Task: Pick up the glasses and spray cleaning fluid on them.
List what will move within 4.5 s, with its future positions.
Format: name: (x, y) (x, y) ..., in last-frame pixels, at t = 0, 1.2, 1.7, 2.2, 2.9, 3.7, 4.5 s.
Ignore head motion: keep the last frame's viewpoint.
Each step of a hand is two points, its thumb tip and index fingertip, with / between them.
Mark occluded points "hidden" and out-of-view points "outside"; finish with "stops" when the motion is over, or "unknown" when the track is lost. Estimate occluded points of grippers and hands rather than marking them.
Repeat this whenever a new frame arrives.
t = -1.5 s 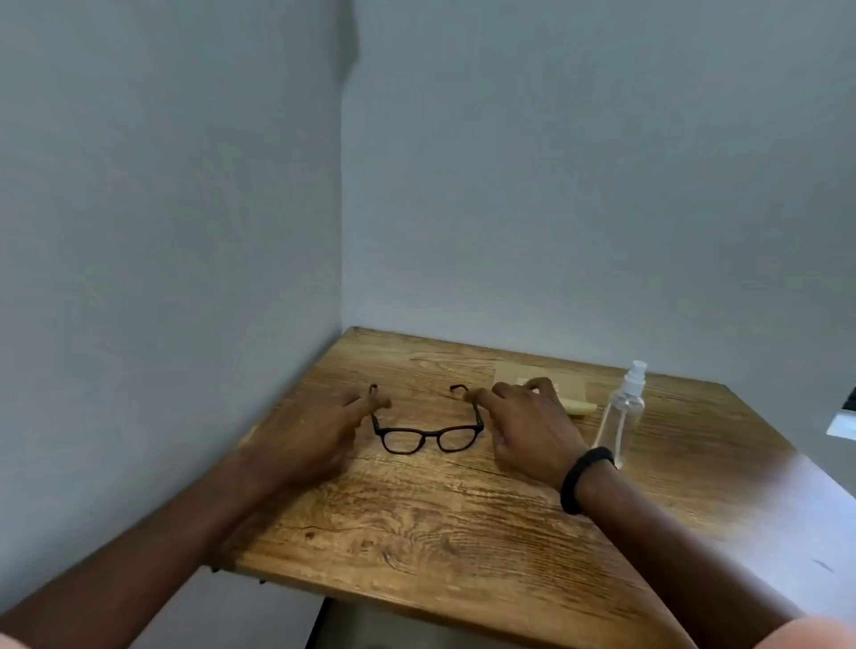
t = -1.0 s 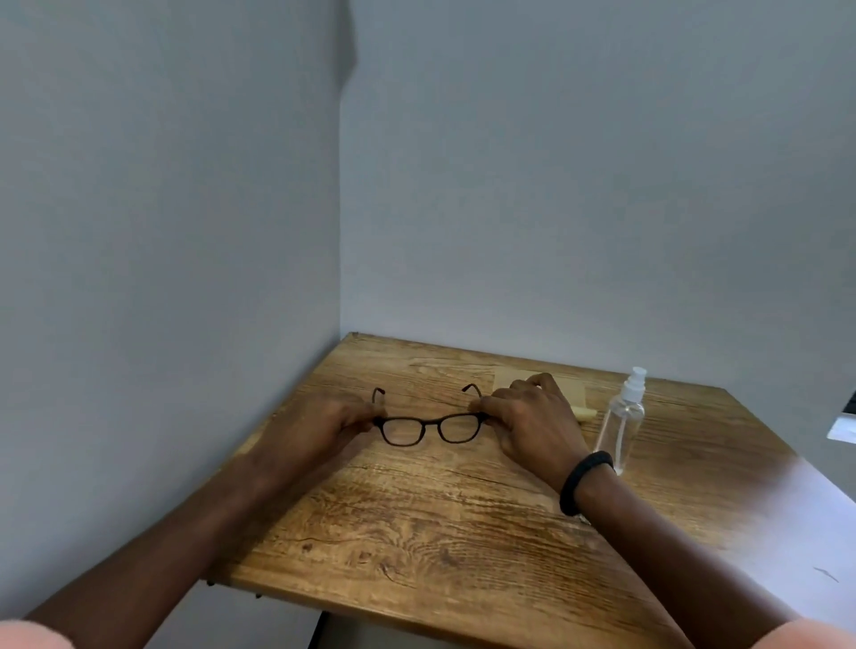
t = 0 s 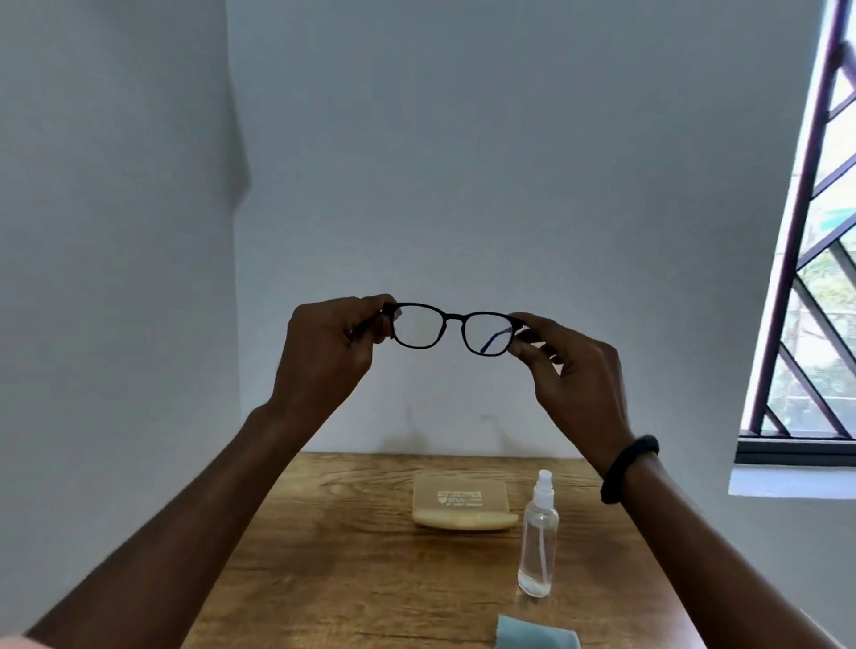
black-framed glasses: (455, 317) (468, 319) (451, 331) (454, 323) (465, 325) (470, 328) (474, 352)
clear spray bottle: (539, 539) (555, 487) (447, 408) (451, 404) (553, 419) (554, 414) (523, 369)
left hand: (367, 320)/(396, 311) (380, 327)/(407, 315) (367, 337)/(390, 322) (368, 329)/(389, 313) (374, 333)/(404, 314) (371, 335)/(406, 317) (396, 343)/(408, 332)
right hand: (518, 343)/(515, 317) (525, 491)/(562, 417) (429, 423)/(435, 344) (431, 417)/(439, 334) (524, 427)/(547, 346) (523, 417)/(549, 343) (497, 352)/(507, 360)

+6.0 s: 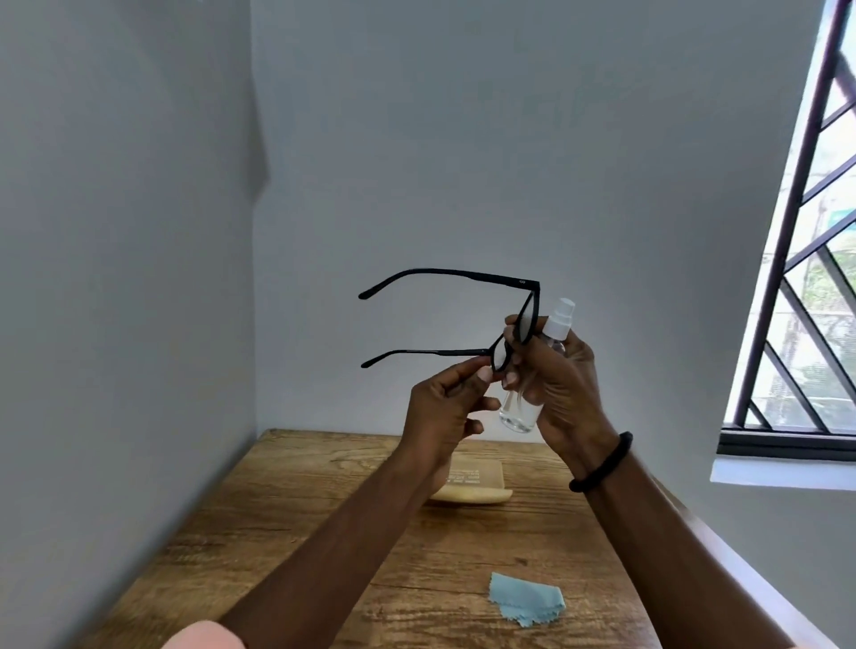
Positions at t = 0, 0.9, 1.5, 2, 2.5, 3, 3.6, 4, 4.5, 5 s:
black-framed glasses: (514, 336) (467, 303) (457, 310) (453, 314) (452, 316) (452, 319) (447, 316) (450, 316) (448, 319) (449, 335)
clear spray bottle: (534, 372) (534, 409) (477, 387) (448, 390) (452, 387) (451, 390) (502, 396) (500, 401) (529, 437) (551, 502)
left hand: (490, 374)/(490, 360) (407, 313)/(406, 303) (397, 318)/(393, 298) (391, 320)/(393, 303) (395, 323)/(394, 303) (391, 324)/(392, 305) (384, 324)/(391, 304) (382, 325)/(390, 305) (379, 328)/(387, 309) (383, 341)/(390, 323)
right hand: (506, 332)/(505, 324) (510, 393)/(540, 358) (447, 387)/(466, 325) (421, 386)/(436, 330) (428, 383)/(443, 324) (427, 389)/(440, 326) (480, 383)/(502, 334) (472, 391)/(495, 335) (502, 428)/(533, 373) (535, 476)/(548, 446)

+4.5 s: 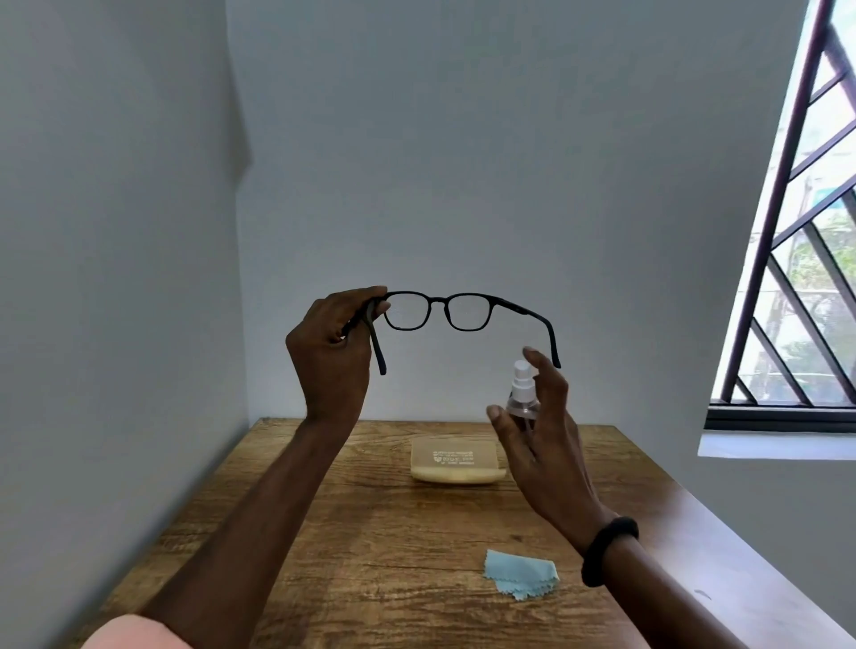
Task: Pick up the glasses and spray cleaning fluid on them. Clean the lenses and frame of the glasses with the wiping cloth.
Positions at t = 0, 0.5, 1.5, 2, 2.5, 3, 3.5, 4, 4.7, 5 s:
black-framed glasses: (439, 300) (440, 315) (427, 349) (431, 350) (429, 348) (431, 348) (454, 323) (444, 319) (449, 322) (443, 326)
clear spray bottle: (523, 411) (545, 479) (529, 440) stops
light blue wiping cloth: (520, 574) (520, 574) (520, 574) (515, 583) (493, 522) (461, 465) (430, 340) (428, 324) (427, 329) (410, 345)
left hand: (368, 310)/(376, 290) (373, 323)/(379, 305) (359, 354)/(366, 339) (367, 356)/(371, 342) (366, 356)/(372, 340) (367, 360)/(374, 341) (390, 337)/(394, 316) (391, 335)/(395, 313) (389, 333)/(395, 315) (380, 340)/(391, 320)
right hand: (495, 408)/(525, 351) (528, 454)/(541, 425) (520, 552)/(516, 545) (522, 569)/(513, 560) (509, 494)/(492, 506) (471, 467)/(470, 435) (440, 349)/(446, 341) (436, 330)/(439, 327) (435, 323)/(435, 323) (415, 340)/(415, 337)

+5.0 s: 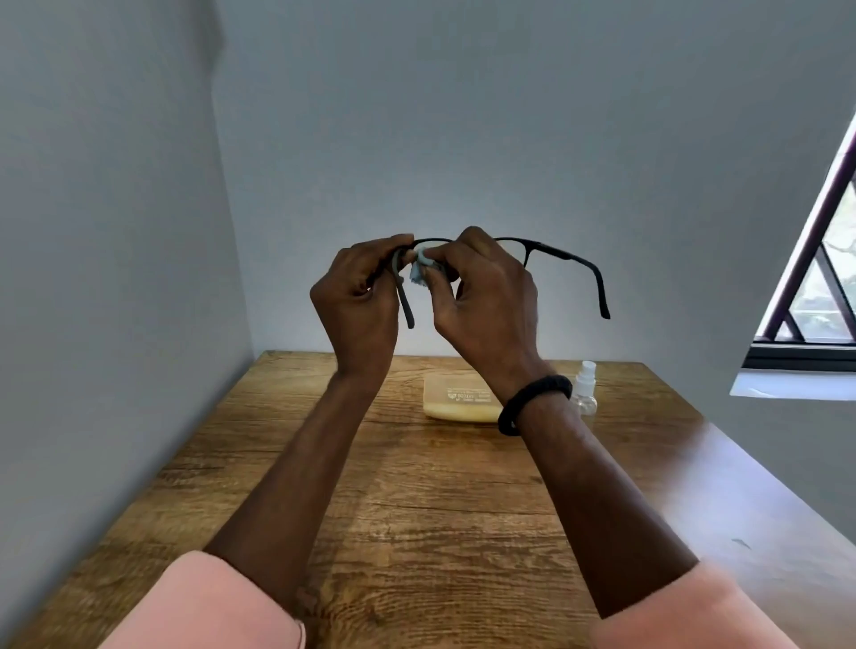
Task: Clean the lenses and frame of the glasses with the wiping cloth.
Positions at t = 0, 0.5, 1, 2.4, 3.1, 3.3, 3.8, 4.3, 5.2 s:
black-framed glasses: (463, 246) (474, 256) (465, 254) (461, 263) (459, 263) (464, 262) (450, 260) (475, 255) (483, 232)
light blue wiping cloth: (423, 265) (440, 262) (442, 273) (502, 282) (493, 279) (497, 263) (479, 278) (455, 264) (454, 279)
left hand: (387, 263)/(399, 239) (401, 268)/(409, 245) (393, 267)/(398, 244) (384, 276)/(395, 251) (382, 268)/(388, 249) (386, 271)/(393, 251) (382, 269)/(381, 253) (412, 275)/(411, 258) (435, 292)/(433, 289)
right hand: (428, 263)/(428, 259) (447, 257)/(451, 255) (450, 271)/(454, 269) (507, 283)/(509, 282) (500, 280)/(498, 278) (502, 263)/(503, 259) (481, 278)/(481, 274) (470, 267)/(467, 253) (447, 288)/(445, 277)

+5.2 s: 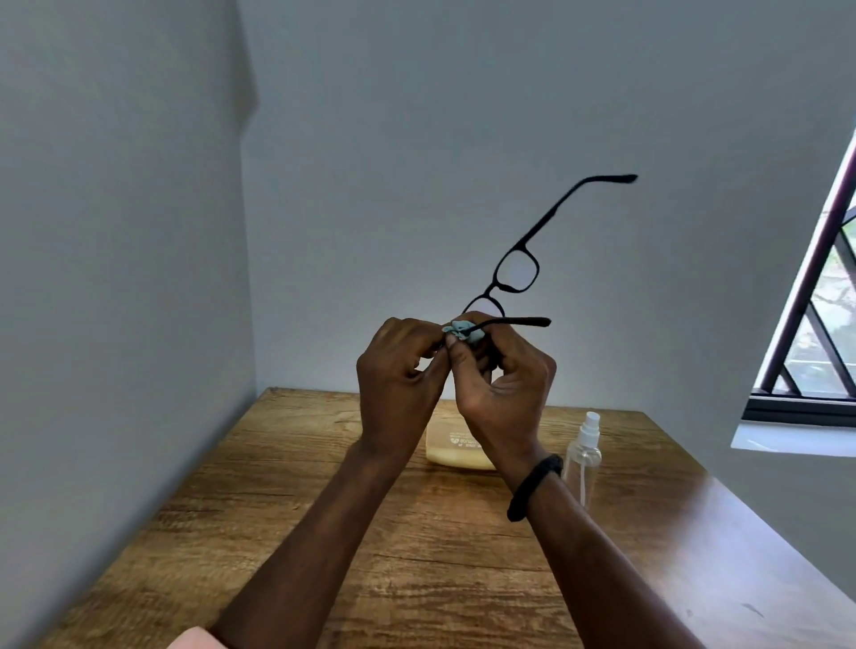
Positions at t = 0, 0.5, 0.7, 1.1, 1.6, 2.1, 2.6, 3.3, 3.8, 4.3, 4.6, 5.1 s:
black-framed glasses: (492, 286) (466, 293) (465, 295) (445, 297) (462, 302) (416, 353) (417, 373) (382, 325) (473, 347) (476, 352) (473, 365) (471, 379)
light blue wiping cloth: (464, 331) (490, 308) (513, 301) (500, 307) (464, 332) (469, 357) (478, 364) (501, 326) (462, 328) (467, 329) (476, 328) (513, 310)
left hand: (444, 342)/(443, 338) (445, 342)/(437, 332) (445, 342)/(438, 332) (440, 339)/(431, 335) (449, 347)/(443, 355) (384, 323)/(379, 310) (378, 331)/(387, 330) (323, 302)/(323, 301) (435, 341)/(437, 329) (438, 340)/(440, 335) (441, 340)/(442, 329) (433, 340)/(436, 330)
right hand: (457, 339)/(456, 328) (476, 313)/(475, 304) (499, 305)/(497, 297) (492, 317)/(490, 301) (454, 339)/(451, 327) (464, 363)/(451, 364) (474, 368)/(459, 369) (506, 340)/(491, 320) (468, 338)/(453, 317) (458, 342)/(452, 329) (466, 339)/(463, 324) (494, 316)/(499, 299)

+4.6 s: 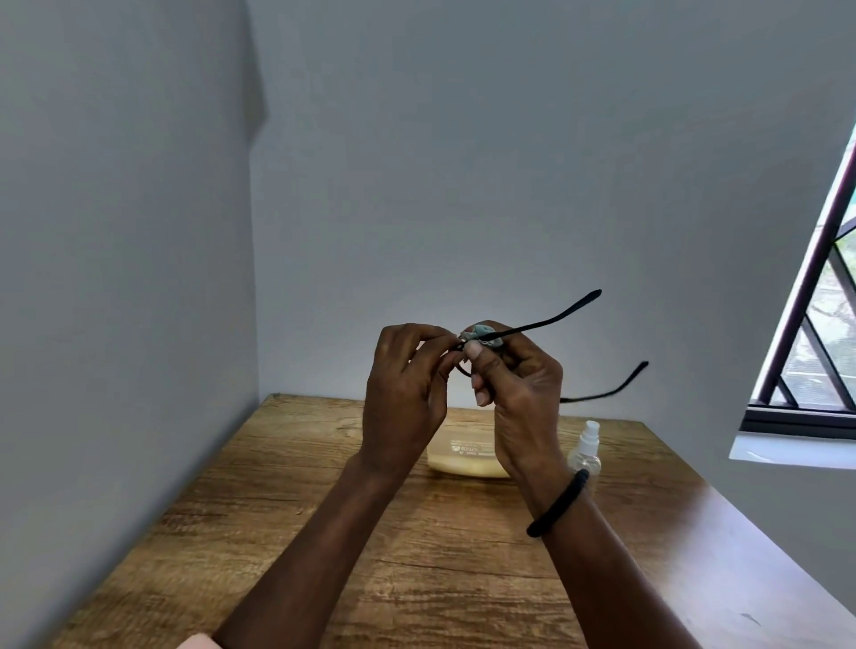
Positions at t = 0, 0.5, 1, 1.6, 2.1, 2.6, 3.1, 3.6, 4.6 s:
black-framed glasses: (476, 372) (475, 386) (465, 387) (452, 363) (452, 370) (463, 354) (465, 359) (459, 344) (470, 349)
light blue wiping cloth: (480, 336) (517, 319) (543, 300) (456, 359) (450, 370) (467, 354) (468, 355) (466, 345) (436, 376)
left hand: (445, 347)/(447, 336) (438, 347)/(440, 337) (431, 344)/(436, 338) (402, 333)/(405, 339) (403, 346)/(409, 359) (407, 359)/(421, 330) (406, 356)/(409, 343) (399, 351)/(402, 340) (409, 352)/(409, 339)
right hand: (470, 347)/(468, 332) (498, 325)/(502, 309) (537, 306)/(533, 297) (462, 366)/(459, 349) (460, 385)/(460, 371) (464, 351)/(464, 345) (460, 354)/(464, 346) (483, 344)/(471, 325) (450, 381)/(447, 372)

